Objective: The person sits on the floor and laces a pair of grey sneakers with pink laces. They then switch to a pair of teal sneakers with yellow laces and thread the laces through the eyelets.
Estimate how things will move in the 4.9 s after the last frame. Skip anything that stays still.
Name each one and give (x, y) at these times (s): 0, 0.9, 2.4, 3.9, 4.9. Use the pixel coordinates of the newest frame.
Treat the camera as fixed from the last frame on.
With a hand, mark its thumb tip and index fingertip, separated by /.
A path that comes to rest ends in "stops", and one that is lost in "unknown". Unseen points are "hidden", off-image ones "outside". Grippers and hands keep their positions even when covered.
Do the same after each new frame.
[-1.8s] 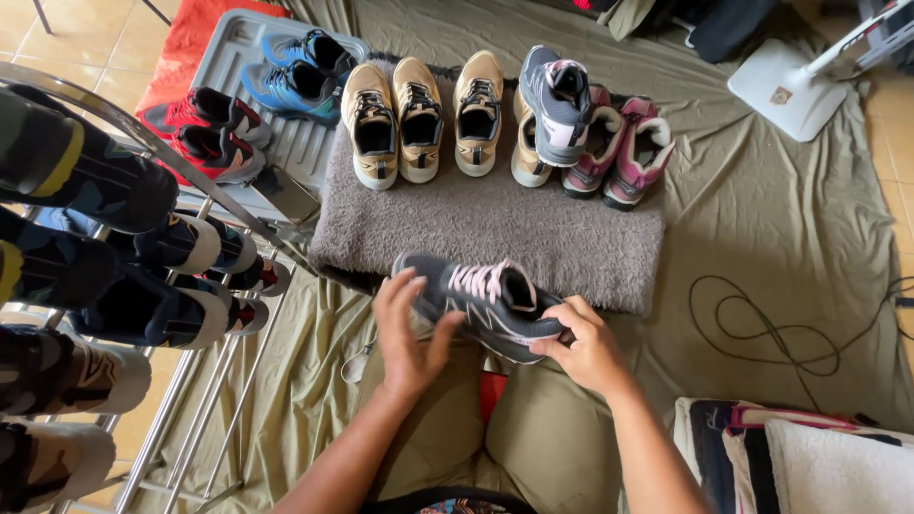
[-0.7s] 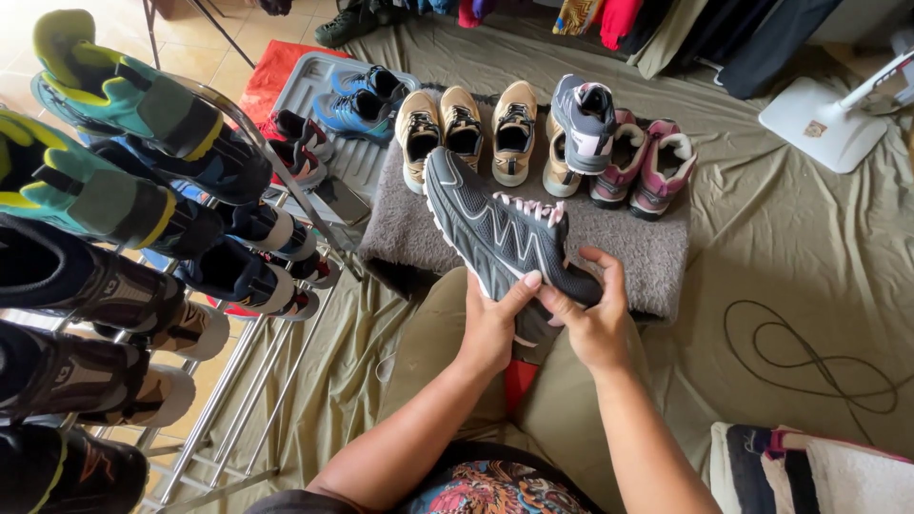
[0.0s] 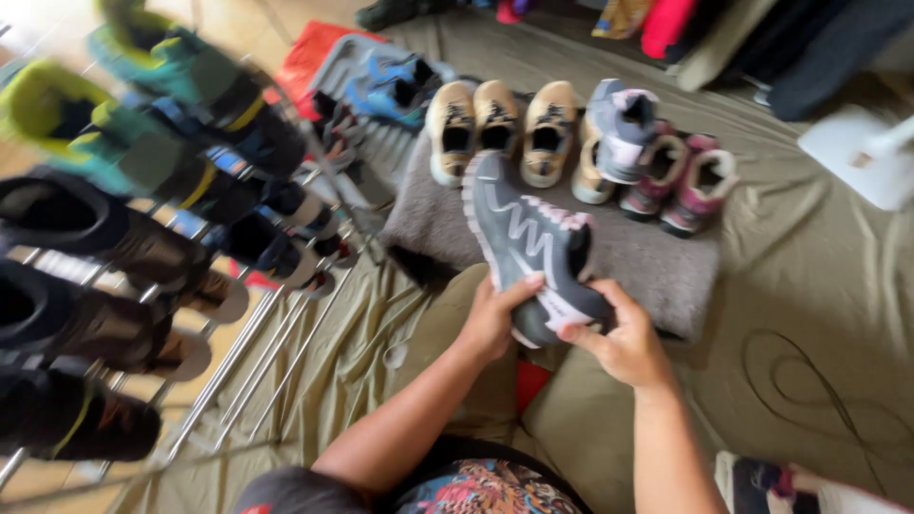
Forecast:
grey sneaker with pink laces: (531, 250) (568, 223) (535, 236) (269, 389) (260, 370)
grey sneaker with pink laces: (621, 128) (621, 128) (592, 243) (312, 363) (304, 337)
left hand: (546, 276)/(532, 263) (554, 300)/(555, 264) (593, 258)/(577, 280) (316, 388)/(312, 402) (281, 350)/(289, 365)
right hand: (547, 333)/(571, 297) (558, 286)/(577, 256) (595, 305)/(622, 272) (597, 300)/(623, 273) (590, 327)/(601, 296)

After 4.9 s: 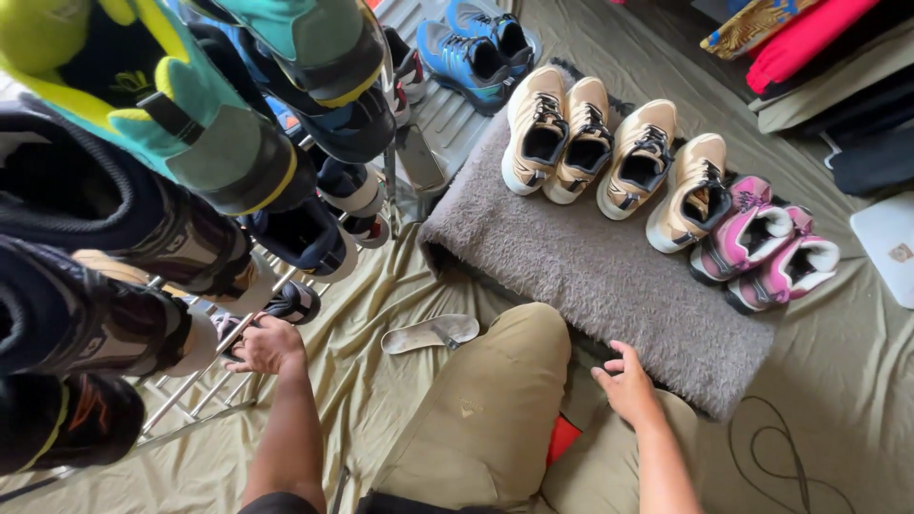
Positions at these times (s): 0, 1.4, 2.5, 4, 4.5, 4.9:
grey sneaker with pink laces: (228, 331) (259, 365) stops
teal sneaker with yellow lining: (303, 40) (334, 17) (430, 15) (646, 332) (616, 360) (597, 365)
teal sneaker with yellow lining: (143, 103) (157, 29) (262, 121) (614, 281) stops
left hand: (256, 311)/(261, 327) (347, 45)/outside (381, 26)/outside (612, 328)/(617, 320) (611, 360)/(615, 344) (590, 352)/(582, 344)
right hand: (597, 375)/(616, 344) (606, 383)/(608, 369) (588, 383)/(587, 372) (640, 361)/(643, 360) (599, 392)/(606, 387) (579, 396)/(576, 385)

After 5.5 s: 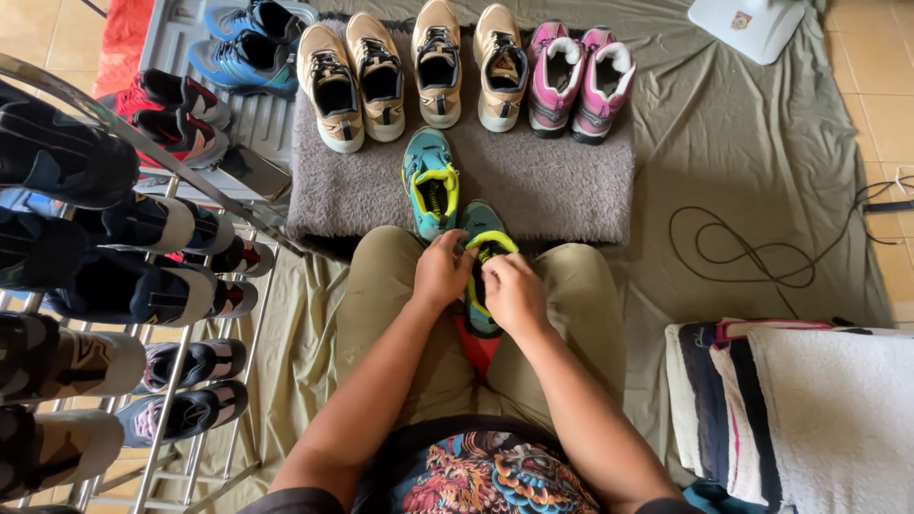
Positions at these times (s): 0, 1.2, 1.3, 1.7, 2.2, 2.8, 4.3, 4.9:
left hand: (474, 254)/(465, 239) (487, 278)/(479, 261) (490, 277)/(480, 259) (474, 267)/(474, 261) (480, 271)/(479, 260) (478, 273)/(482, 261) (480, 270)/(473, 253) (468, 260)/(454, 250)
right hand: (486, 275)/(487, 273) (486, 265)/(492, 263) (491, 262)/(491, 259) (488, 267)/(486, 260) (491, 267)/(493, 270) (518, 267)/(509, 262) (478, 273)/(478, 258) (495, 265)/(493, 263)

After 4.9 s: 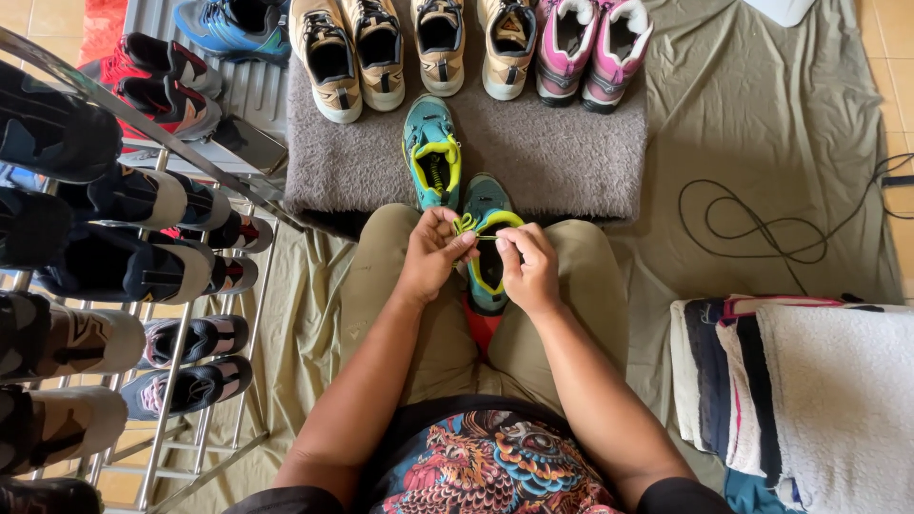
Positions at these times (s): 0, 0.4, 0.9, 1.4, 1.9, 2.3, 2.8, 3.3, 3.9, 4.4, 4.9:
left hand: (471, 232)/(456, 222) (486, 244)/(477, 213) (485, 245)/(480, 221) (477, 239)/(472, 227) (483, 242)/(477, 222) (472, 233)/(469, 222) (485, 247)/(477, 219) (480, 244)/(474, 225) (482, 243)/(477, 235) (484, 243)/(480, 239) (489, 251)/(485, 236)
right hand: (499, 237)/(496, 235) (482, 240)/(483, 230) (482, 249)/(482, 254) (504, 241)/(504, 250) (488, 245)/(483, 243) (510, 236)/(504, 228) (483, 242)/(482, 242) (490, 238)/(494, 221) (518, 231)/(517, 234) (494, 239)/(491, 245) (492, 242)/(481, 227)

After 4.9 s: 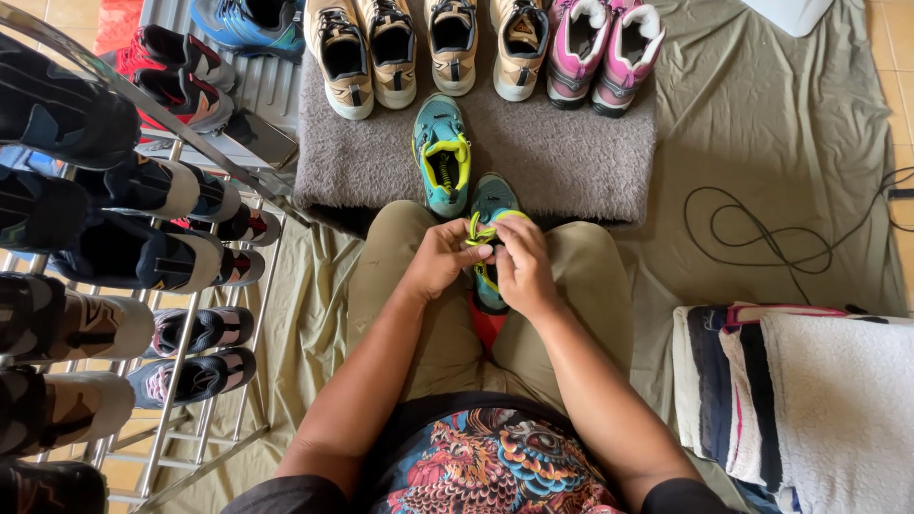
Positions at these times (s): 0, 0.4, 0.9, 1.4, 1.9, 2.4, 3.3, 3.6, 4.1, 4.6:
yellow and black shoelace: (477, 233) (472, 234) (466, 235) (465, 225) (462, 228) (453, 221) (437, 252) (500, 243) (525, 250) (509, 266)
left hand: (496, 249)/(492, 235) (488, 241)/(484, 229) (487, 243)/(484, 229) (483, 238)/(474, 224) (477, 225)/(479, 230) (457, 211)/(451, 218) (401, 235)/(388, 219) (475, 254)/(475, 252) (272, 287)/(279, 285) (545, 270)/(550, 218)
right hand: (500, 241)/(489, 225) (514, 235)/(508, 234) (492, 247)/(487, 241) (521, 235)/(518, 223) (501, 241)/(495, 238) (521, 232)/(515, 231) (475, 258)/(469, 255) (539, 241)/(535, 241) (806, 231)/(804, 221) (542, 252)/(539, 260)

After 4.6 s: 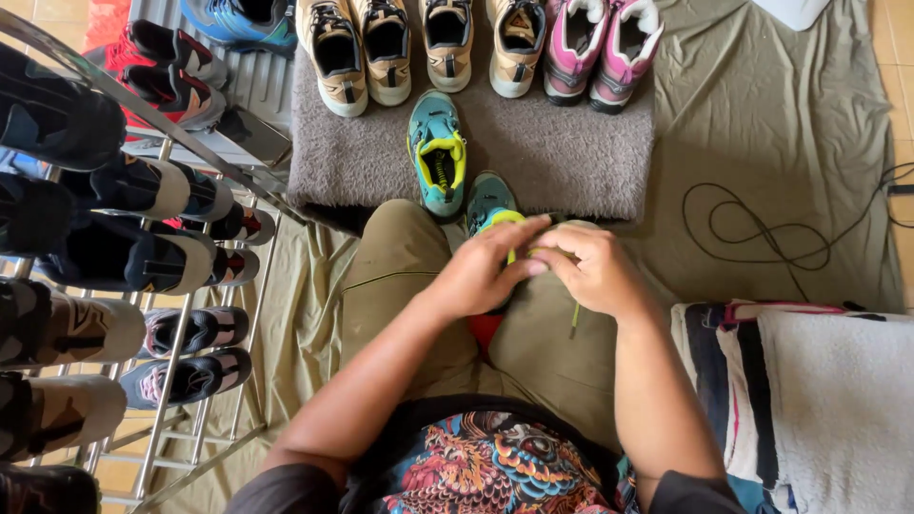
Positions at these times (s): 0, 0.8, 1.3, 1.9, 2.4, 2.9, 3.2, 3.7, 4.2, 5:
teal sneaker with yellow lining: (494, 226) (493, 243) (498, 242) (496, 245) (496, 242) (494, 236) (495, 237) (497, 240) stops
yellow and black shoelace: (507, 264) (491, 276) (491, 276) (516, 245) (518, 250) (482, 277) (483, 278) stops
left hand: (542, 269)/(548, 217) (471, 233)/(482, 220) (497, 265)/(506, 242) (479, 243)/(480, 249) (498, 208)/(494, 193) (493, 203)/(483, 184) (488, 203)/(485, 186) (485, 202)/(485, 195) (485, 194)/(485, 197) (481, 189)/(480, 190)
right hand: (540, 250)/(537, 259) (519, 244)/(530, 226) (518, 257)/(520, 240) (568, 254)/(569, 254) (517, 171)/(526, 175) (513, 197)/(513, 196) (506, 198)/(506, 197) (496, 197)/(497, 184) (501, 191)/(493, 183) (499, 193)/(496, 192)

